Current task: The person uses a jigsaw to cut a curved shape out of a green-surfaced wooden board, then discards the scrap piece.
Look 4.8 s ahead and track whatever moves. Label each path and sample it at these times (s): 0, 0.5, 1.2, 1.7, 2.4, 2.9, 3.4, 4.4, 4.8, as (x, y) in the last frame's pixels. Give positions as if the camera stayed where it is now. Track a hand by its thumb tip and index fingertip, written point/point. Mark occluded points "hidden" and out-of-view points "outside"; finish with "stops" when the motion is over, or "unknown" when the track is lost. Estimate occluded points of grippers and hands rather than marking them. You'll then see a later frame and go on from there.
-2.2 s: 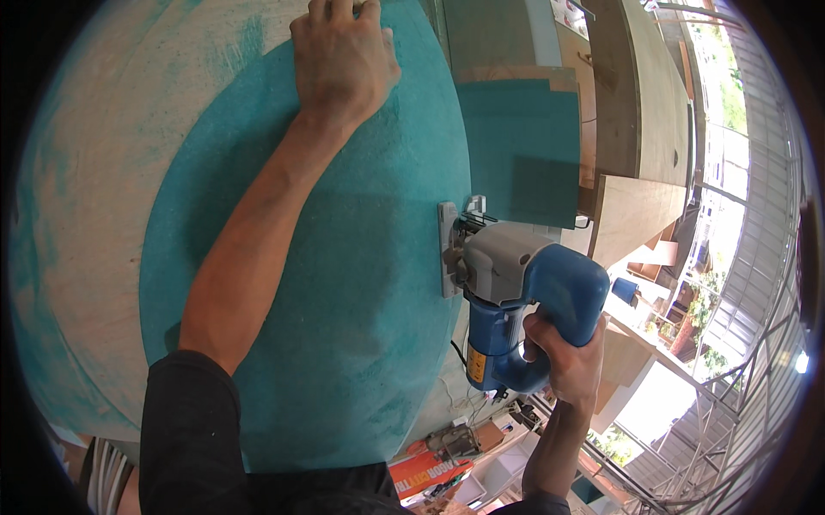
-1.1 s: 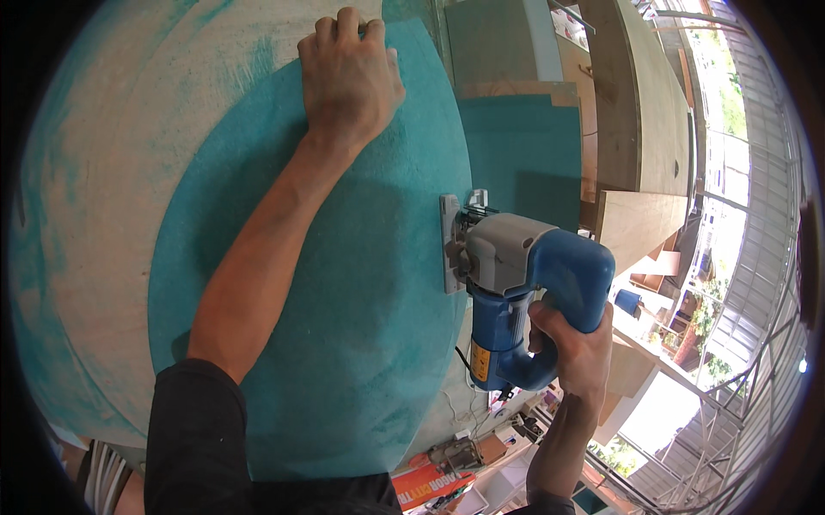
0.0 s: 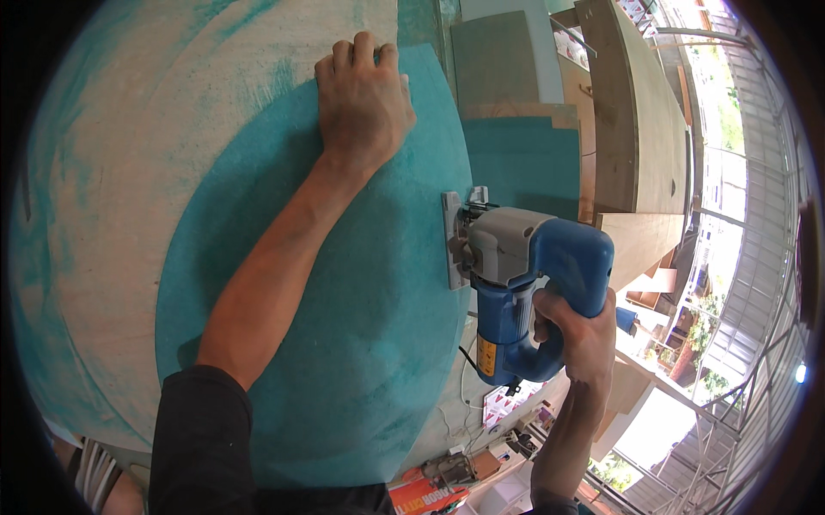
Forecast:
blue and grey jigsaw: (526, 290) (525, 298) (523, 304) stops
large curved green board: (333, 283) (338, 301) (343, 316) (343, 323) (346, 332) (348, 338) (352, 344) (355, 355) (356, 360)
left hand: (401, 78)/(392, 46) (407, 98)/(397, 67) (412, 118)/(403, 87) (414, 127)/(403, 98) (414, 142)/(403, 114) (415, 153)/(406, 125) (418, 162)/(408, 134) (424, 186)/(415, 157) unknown

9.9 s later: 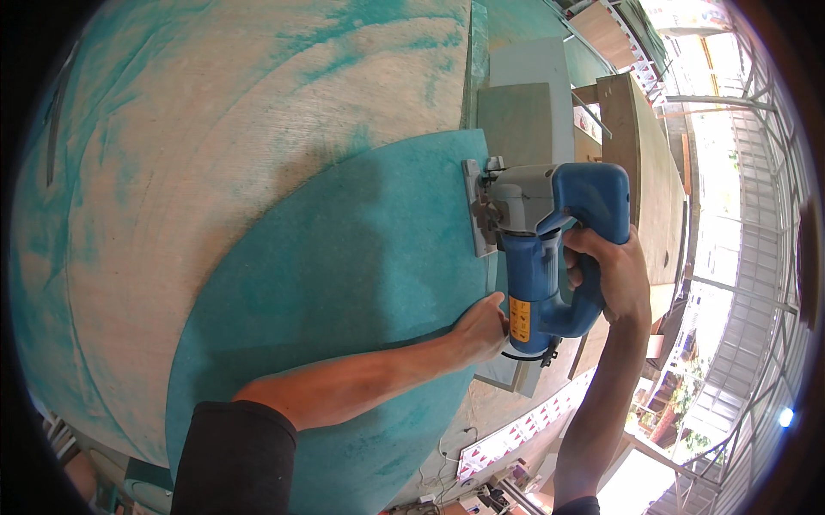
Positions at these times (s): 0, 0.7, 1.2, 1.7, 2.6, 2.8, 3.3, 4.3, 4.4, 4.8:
large curved green board: (340, 321) (340, 327) (341, 333) (344, 337) (348, 343) (349, 343) (352, 345) (355, 349) (356, 351) (329, 369)
thin green offcut strip: (492, 276) (492, 276) (494, 278) (495, 283) (495, 288) (495, 288) (495, 290) (494, 295) (495, 298) (490, 310)
left hand: (505, 296)/(505, 315) (501, 302)/(509, 316) (494, 309)/(508, 305) (495, 347)/(481, 352) (491, 354)/(481, 356) (493, 354)/(481, 357) (494, 355)/(480, 363) (497, 359)/(483, 366) (496, 363)/(483, 371) (484, 373)/(472, 373)

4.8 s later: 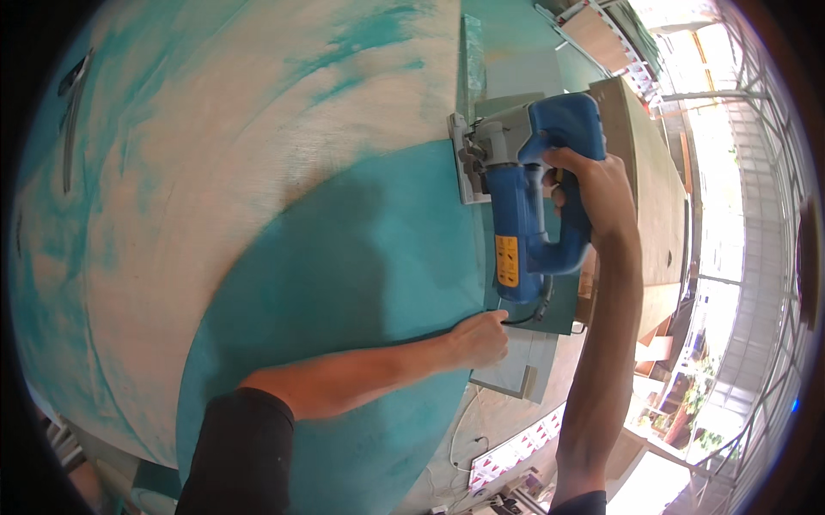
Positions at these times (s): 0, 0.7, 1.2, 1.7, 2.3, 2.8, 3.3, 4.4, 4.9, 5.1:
blue and grey jigsaw: (526, 182) (621, 422) (640, 494) outside (482, 485) (553, 470) (612, 350) (613, 330) stops
thin green offcut strip: (492, 286) (517, 341) (518, 260) (456, 347) (358, 373) (392, 294) (350, 263) (443, 303) (376, 280) (372, 268)
left hand: (489, 354)/(477, 354) (475, 384)/(459, 363) (501, 339)/(478, 317) (437, 403)/(355, 355) (368, 440)/(336, 444) (392, 376)/(364, 374) (356, 357)/(329, 360) (447, 375)/(426, 385) (392, 322)/(385, 328) (376, 284)/(376, 297)
right hand: (554, 157)/(553, 169) (619, 436)/(621, 426) (624, 510)/(630, 500) (480, 504)/(480, 504) (489, 480)/(488, 477) (564, 473)/(557, 468) (624, 365)/(619, 357) (575, 357)/(565, 370) (459, 406)/(466, 382) (465, 409)/(475, 386)

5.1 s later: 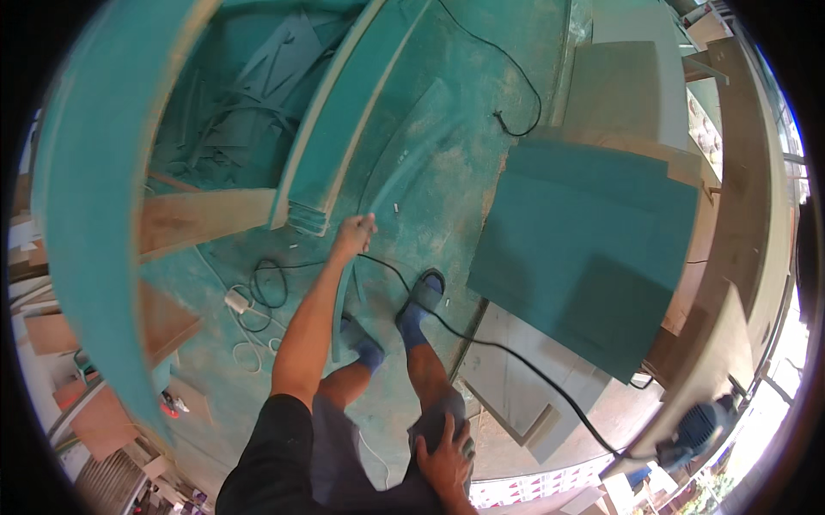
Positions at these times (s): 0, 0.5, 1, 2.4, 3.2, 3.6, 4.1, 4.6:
large curved green board: (97, 180) (97, 180) (97, 180) (97, 180) (97, 180) (97, 180) (70, 184) (72, 201)
thin green offcut strip: (383, 196) (356, 171) (372, 171) (581, 75) (292, 60) hidden hidden hidden
thin green offcut strip: (370, 180) (370, 180) (375, 155) (579, 70) (300, 61) hidden hidden hidden
left hand: (373, 212)/(372, 233) (355, 208)/(340, 200) (366, 219)/(350, 213) (511, 70)/(530, 49) (325, 151)/(301, 137) (369, 403)/(376, 395) (149, 331)/(162, 322) (168, 347)/(187, 353)
right hand: (420, 442)/(455, 416) (434, 427)/(474, 409) (424, 434)/(462, 410) (423, 428)/(456, 401) (448, 413)/(481, 384) (446, 411)/(464, 395) (454, 381)/(463, 371) (453, 410)/(464, 399)

